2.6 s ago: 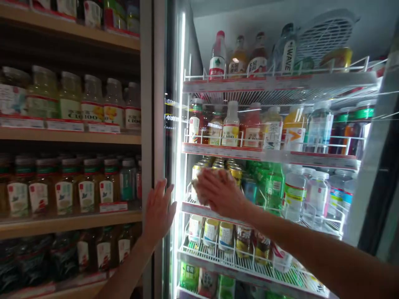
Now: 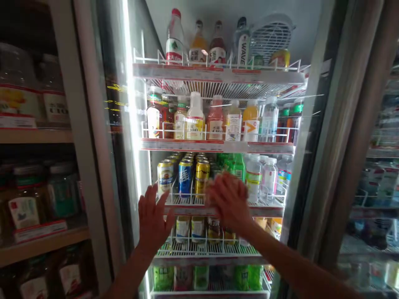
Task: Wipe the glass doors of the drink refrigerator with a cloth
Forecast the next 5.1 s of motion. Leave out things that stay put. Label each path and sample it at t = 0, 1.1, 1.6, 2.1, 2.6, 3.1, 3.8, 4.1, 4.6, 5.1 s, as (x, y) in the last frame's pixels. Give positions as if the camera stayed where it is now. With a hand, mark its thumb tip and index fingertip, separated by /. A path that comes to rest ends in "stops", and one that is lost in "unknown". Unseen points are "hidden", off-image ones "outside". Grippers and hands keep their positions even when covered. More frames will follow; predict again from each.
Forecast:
crumpled beige cloth: (222, 191) (171, 160) (141, 183) (191, 208) (210, 221) (171, 183) (194, 166) (139, 190) (153, 218) (215, 213)
left hand: (171, 208)/(170, 192) (179, 165)/(175, 147) (169, 196)/(162, 179) (191, 210)/(190, 191) (210, 224)/(210, 206) (184, 195)/(182, 176) (198, 174)/(194, 153) (168, 197)/(157, 180) (174, 224)/(165, 209) (216, 220)/(215, 201)
right hand: (218, 207)/(211, 191) (266, 147)/(277, 123) (266, 148)/(274, 126) unknown

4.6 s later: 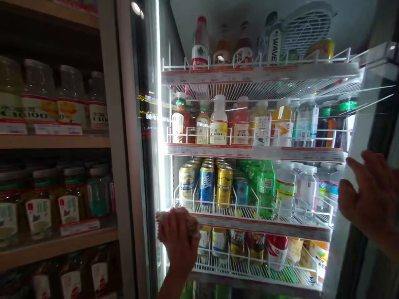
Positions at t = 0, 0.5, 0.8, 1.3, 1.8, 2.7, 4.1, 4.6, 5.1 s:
crumpled beige cloth: (178, 225) (246, 228) (199, 185) (226, 170) (274, 191) (255, 157) (176, 187) (184, 220) (179, 228)
left hand: (199, 234)/(191, 217) (247, 236)/(246, 214) (219, 196)/(211, 177) (259, 195)/(258, 171) (277, 202)/(282, 178) (251, 165)/(257, 142) (204, 200)/(193, 179) (200, 231)/(190, 212) (191, 237)/(186, 219)

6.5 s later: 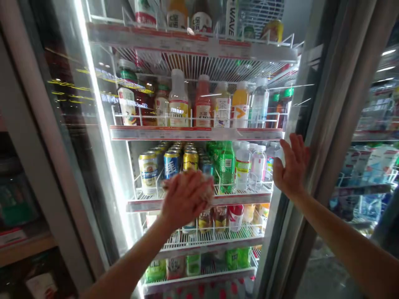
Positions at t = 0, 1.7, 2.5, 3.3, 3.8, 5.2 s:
crumpled beige cloth: (196, 190) (149, 229) (133, 211) (238, 248) (235, 255) (162, 293)
left hand: (204, 198)/(207, 179) (157, 225)/(154, 207) (150, 205)/(127, 194) (242, 252)/(243, 241) (240, 260)/(239, 246) (170, 291)/(157, 283)
right hand: (275, 158)/(282, 139) (275, 163)/(281, 140) (279, 182)/(289, 167) (248, 220)/(251, 207) (254, 232)/(255, 223) (254, 245)/(256, 230)

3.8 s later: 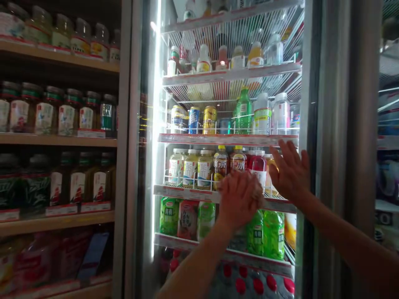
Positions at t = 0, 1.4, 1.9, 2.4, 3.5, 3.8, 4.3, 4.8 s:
crumpled beige cloth: (246, 189) (167, 219) (173, 223) (180, 228) (246, 242) (256, 192) (277, 237) (261, 231)
left hand: (252, 199)/(249, 177) (174, 223)/(165, 207) unknown
right hand: (269, 165)/(268, 147) (268, 176)/(270, 157) unknown

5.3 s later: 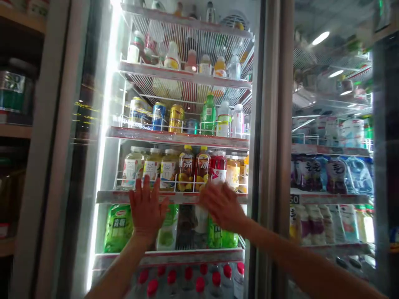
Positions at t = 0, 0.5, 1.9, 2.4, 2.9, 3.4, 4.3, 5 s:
crumpled beige cloth: (212, 198) (215, 156) (240, 201) (217, 176) (199, 192) (163, 241) (105, 268) (133, 243)
left hand: (167, 197)/(158, 180) (163, 202)/(157, 185) (170, 236)/(169, 216) (163, 241)/(166, 220) (156, 247)/(160, 225) (119, 252)/(117, 229) (59, 283)/(57, 257) outside/(43, 277)
right hand: (212, 208)/(202, 195) (207, 170)/(198, 155) (225, 219)/(223, 203) (203, 202)/(198, 185) (191, 214)/(182, 198) (167, 239)/(151, 231) (101, 281)/(82, 273) (130, 276)/(110, 269)

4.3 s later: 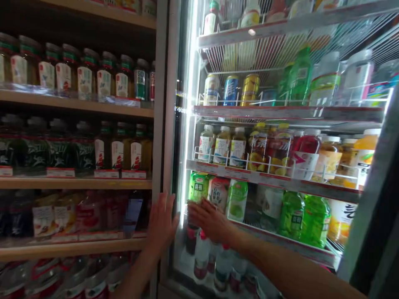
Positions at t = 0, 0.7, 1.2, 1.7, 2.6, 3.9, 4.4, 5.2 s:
crumpled beige cloth: (198, 213) (214, 202) (273, 257) (308, 247) (329, 196) (247, 215) (233, 197) (181, 218)
left hand: (176, 212)/(173, 195) (174, 223)/(170, 204) (223, 245)/(218, 222) (260, 240)/(257, 217) (256, 225)/(254, 205) (212, 226)/(200, 202) (191, 215)/(179, 194) (160, 219)/(149, 199)
right hand: (198, 220)/(186, 211) (215, 225)/(202, 215) (270, 254)/(253, 241) (304, 250)/(290, 235) (304, 224)/(297, 203) (246, 223)/(232, 208) (232, 203)/(220, 189) (179, 227)/(170, 218)

